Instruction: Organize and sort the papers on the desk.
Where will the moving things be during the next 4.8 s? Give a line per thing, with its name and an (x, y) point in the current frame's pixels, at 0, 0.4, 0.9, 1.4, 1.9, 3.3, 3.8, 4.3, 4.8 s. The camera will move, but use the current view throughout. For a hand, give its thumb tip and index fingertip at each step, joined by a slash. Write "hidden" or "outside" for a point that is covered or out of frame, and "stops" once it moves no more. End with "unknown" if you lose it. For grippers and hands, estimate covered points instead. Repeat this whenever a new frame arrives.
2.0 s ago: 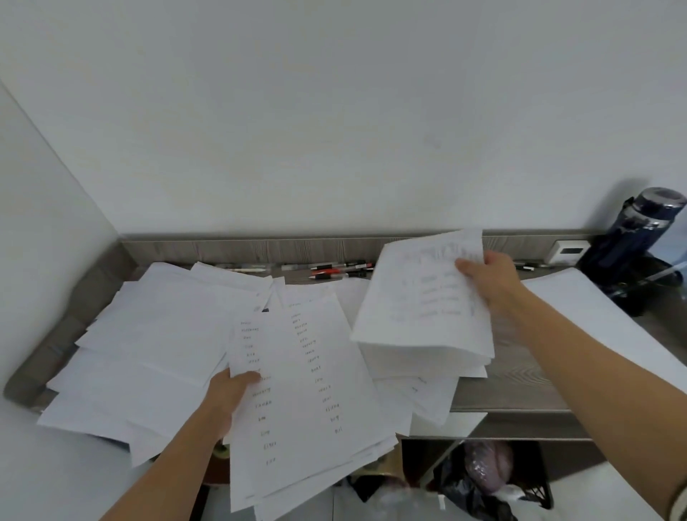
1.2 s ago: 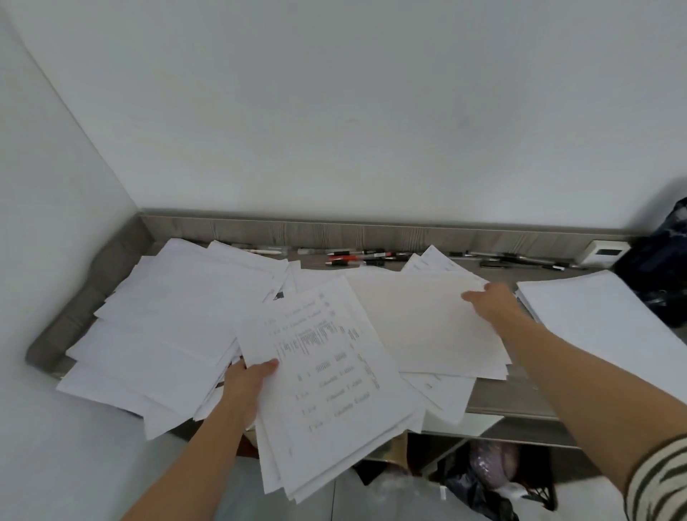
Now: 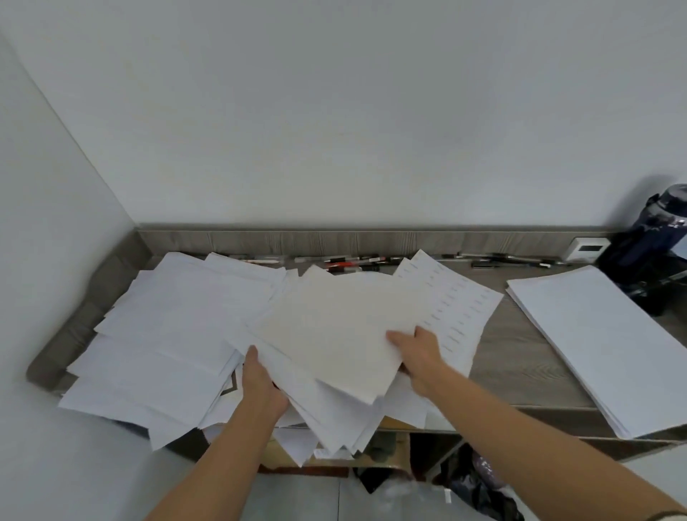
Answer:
stack of handwritten papers: (327, 392) (328, 373) (335, 375) (338, 378) (337, 413) (382, 277) (371, 273) (379, 286) (578, 322)
cream blank sheet: (338, 328) (329, 357) (335, 365) (338, 370) (328, 396) hidden hidden hidden hidden
sheets with word columns: (451, 312) (451, 312) (421, 301) (434, 268) (412, 258) (384, 273) (372, 269) (380, 280) (583, 319)
left hand: (260, 343)/(275, 341) (299, 362)/(288, 359) (301, 361)/(293, 356) (301, 366)/(295, 361) (296, 346)/(301, 349) (347, 280)/(337, 258) (346, 275)/(336, 256) (353, 288)/(346, 274) (486, 305)/(488, 307)
right hand: (387, 336)/(389, 329) (441, 316)/(449, 317) (432, 308)/(438, 312) (466, 251)/(467, 264) (444, 230)/(446, 227) (412, 277)/(403, 256) (395, 274)/(389, 256) (407, 291)/(403, 279) (574, 296)/(568, 291)

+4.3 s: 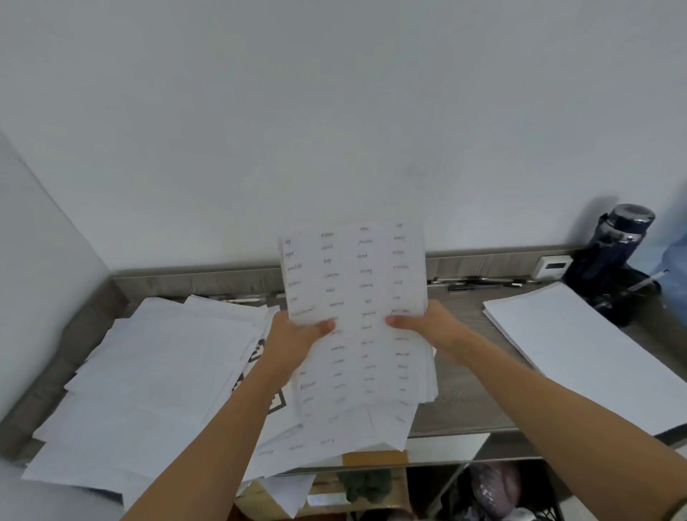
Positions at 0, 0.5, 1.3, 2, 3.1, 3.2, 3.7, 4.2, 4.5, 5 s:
stack of handwritten papers: (357, 322) (480, 359) (519, 389) (552, 332) stops
sheets with word columns: (357, 317) (542, 342) (624, 353) (594, 341) hidden hidden hidden hidden hidden hidden
bunch of blank white sheets: (156, 365) (156, 365) (156, 365) (156, 365) (193, 383) (197, 382) (238, 362) (220, 385) (225, 383) (256, 393)
left hand: (334, 323)/(328, 310) (465, 331)/(468, 332) (536, 361)/(531, 358) (310, 381)/(305, 377) (138, 399)/(122, 409) (133, 378)/(128, 393) (131, 349)/(122, 368) (88, 372)/(97, 362) (69, 403)/(78, 397) (113, 399)/(117, 399)
right hand: (387, 322)/(384, 310) (545, 316)/(541, 310) (611, 330)/(618, 313) (405, 342)/(407, 334) (207, 348)/(212, 346) (206, 348)/(210, 347) (204, 365)/(212, 354) (198, 373)/(208, 365) (226, 363)/(233, 349) (264, 373)/(287, 368)

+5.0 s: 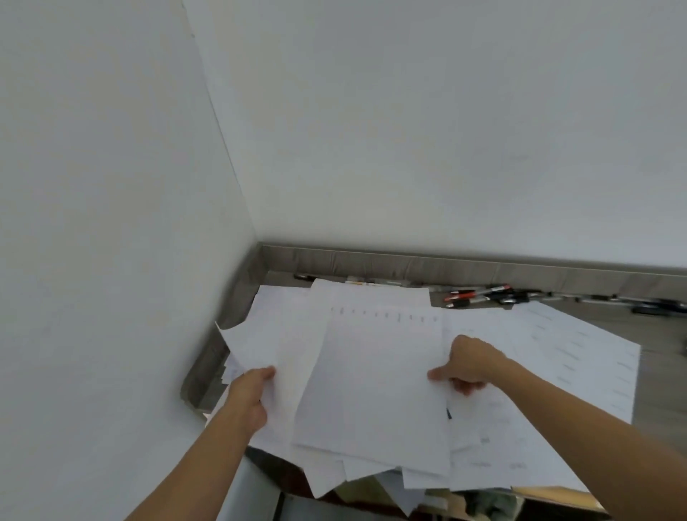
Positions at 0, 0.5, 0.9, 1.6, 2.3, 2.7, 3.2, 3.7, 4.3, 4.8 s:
bunch of blank white sheets: (349, 376) (342, 414) (328, 392) (321, 385) (297, 450) (285, 397) (351, 402) (343, 387) (380, 323) (395, 308)
left hand: (278, 371)/(276, 370) (301, 419)/(290, 414) (292, 406)/(280, 409) (325, 374)/(324, 370) (284, 446)/(267, 453) (275, 401)/(279, 388) (338, 379)/(329, 375) (336, 350)/(321, 344) (354, 319)/(317, 304) (382, 295)/(370, 270)
right hand: (430, 373)/(456, 372) (359, 327)/(379, 327) (369, 318)/(368, 321) (383, 339)/(368, 335) (385, 338)/(386, 312) (397, 303)/(393, 298) (428, 358)/(431, 354) (421, 338)/(436, 327) (435, 304)/(433, 304) (451, 293)/(444, 268)

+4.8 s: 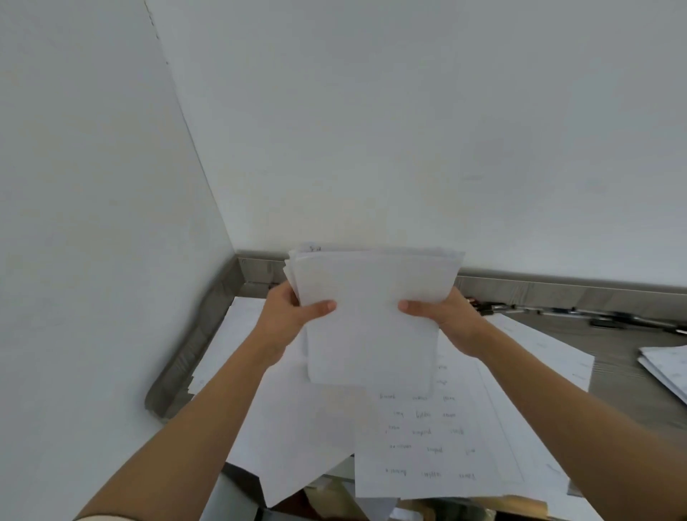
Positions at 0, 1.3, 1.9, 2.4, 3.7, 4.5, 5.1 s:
bunch of blank white sheets: (372, 319) (423, 400) (425, 398) (418, 404) (372, 405) (363, 416) (358, 410)
off-white blank sheet: (295, 430) (305, 387) (336, 308) (413, 393) (375, 396) (364, 411) (360, 404)
bunch of sheets with handwritten words: (440, 424) (440, 424) (440, 424) (440, 424) (440, 424) (464, 404) (473, 339)
left hand: (334, 307)/(325, 283) (277, 396)/(241, 370) (306, 353)/(317, 324) (358, 374)/(346, 341) (346, 386)/(336, 384) (336, 398)/(325, 392) (331, 397)/(323, 396)
right hand: (396, 305)/(394, 282) (433, 381)/(450, 373) (441, 375)/(438, 372) (433, 376)/(431, 369) (447, 360)/(465, 359) (470, 361)/(494, 363) (511, 307)/(513, 310)

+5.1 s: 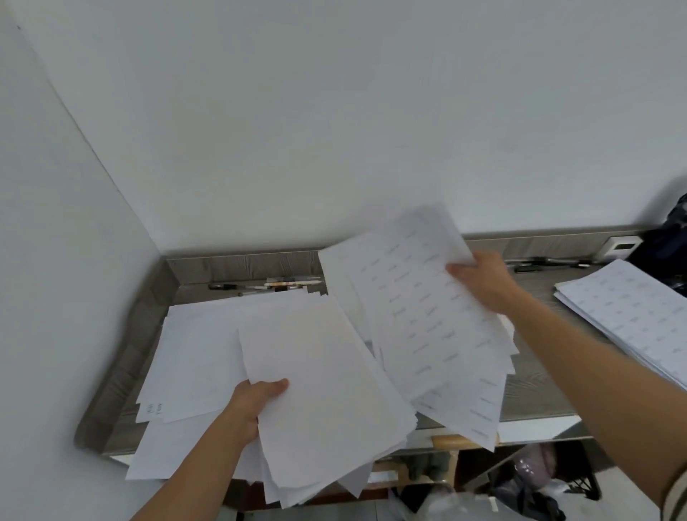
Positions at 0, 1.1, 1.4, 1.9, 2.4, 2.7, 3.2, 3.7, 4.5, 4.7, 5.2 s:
bunch of blank white sheets: (322, 392) (308, 407) (306, 429) (325, 404) (340, 396) (339, 279) (370, 291) (368, 303) (522, 314) (591, 319) outside
off-white blank sheet: (322, 387) (279, 361) (299, 414) hidden hidden hidden hidden hidden hidden hidden hidden
bunch of sheets with handwritten words: (419, 301) (418, 316) (386, 331) (325, 401) (340, 393) (339, 282) (370, 293) (368, 303) (522, 314) (591, 319) outside
left hand: (293, 386)/(285, 387) (226, 329)/(238, 329) (271, 338)/(264, 346) (251, 371)/(235, 373) (295, 373)/(285, 361) (304, 292)/(294, 268) (341, 278)/(329, 258) (355, 320)/(328, 306) (477, 293)/(474, 284) (551, 294)/(542, 288) (645, 326)/(653, 333)
right hand: (449, 267)/(451, 269) (435, 292)/(437, 300) (402, 296)/(402, 303) (342, 333)/(360, 312) (347, 346)/(350, 340) (379, 264)/(372, 253) (401, 279)/(390, 259) (398, 307)/(386, 287) (556, 306)/(547, 304) (639, 299)/(634, 298) outside

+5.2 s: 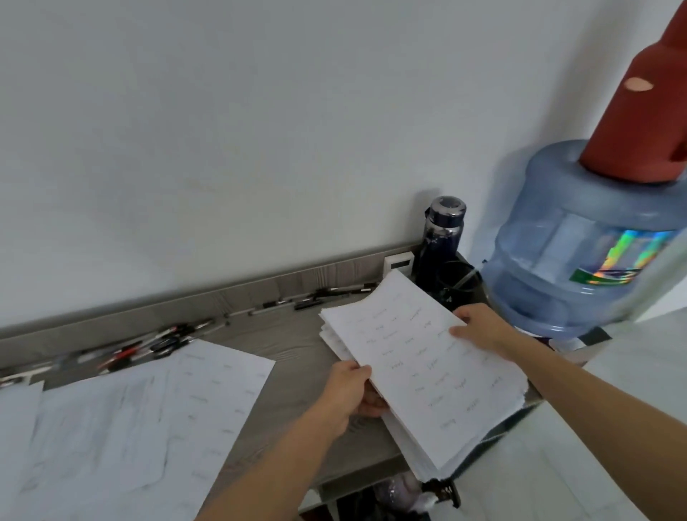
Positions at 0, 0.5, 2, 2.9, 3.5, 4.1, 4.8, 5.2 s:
bunch of blank white sheets: (424, 367) (397, 358) (397, 358) (397, 358) (397, 358) hidden hidden hidden
bunch of sheets with handwritten words: (424, 365) (397, 356) (397, 356) (397, 356) (397, 356) hidden hidden hidden
printed worksheet pages: (107, 435) (107, 435) (138, 428) (121, 431) (102, 343) outside outside outside
few plain white sheets: (16, 435) (16, 435) (16, 435) (16, 435) (16, 435) (16, 435) (129, 441) (141, 440)
left hand: (369, 370)/(380, 375) (338, 376)/(334, 382) (123, 495)/(123, 438) outside/(61, 489) outside outside outside outside
right hand: (450, 330)/(450, 330) (418, 325)/(415, 311) (247, 398)/(260, 391) (190, 411)/(200, 409) (170, 364)/(182, 350) outside outside outside

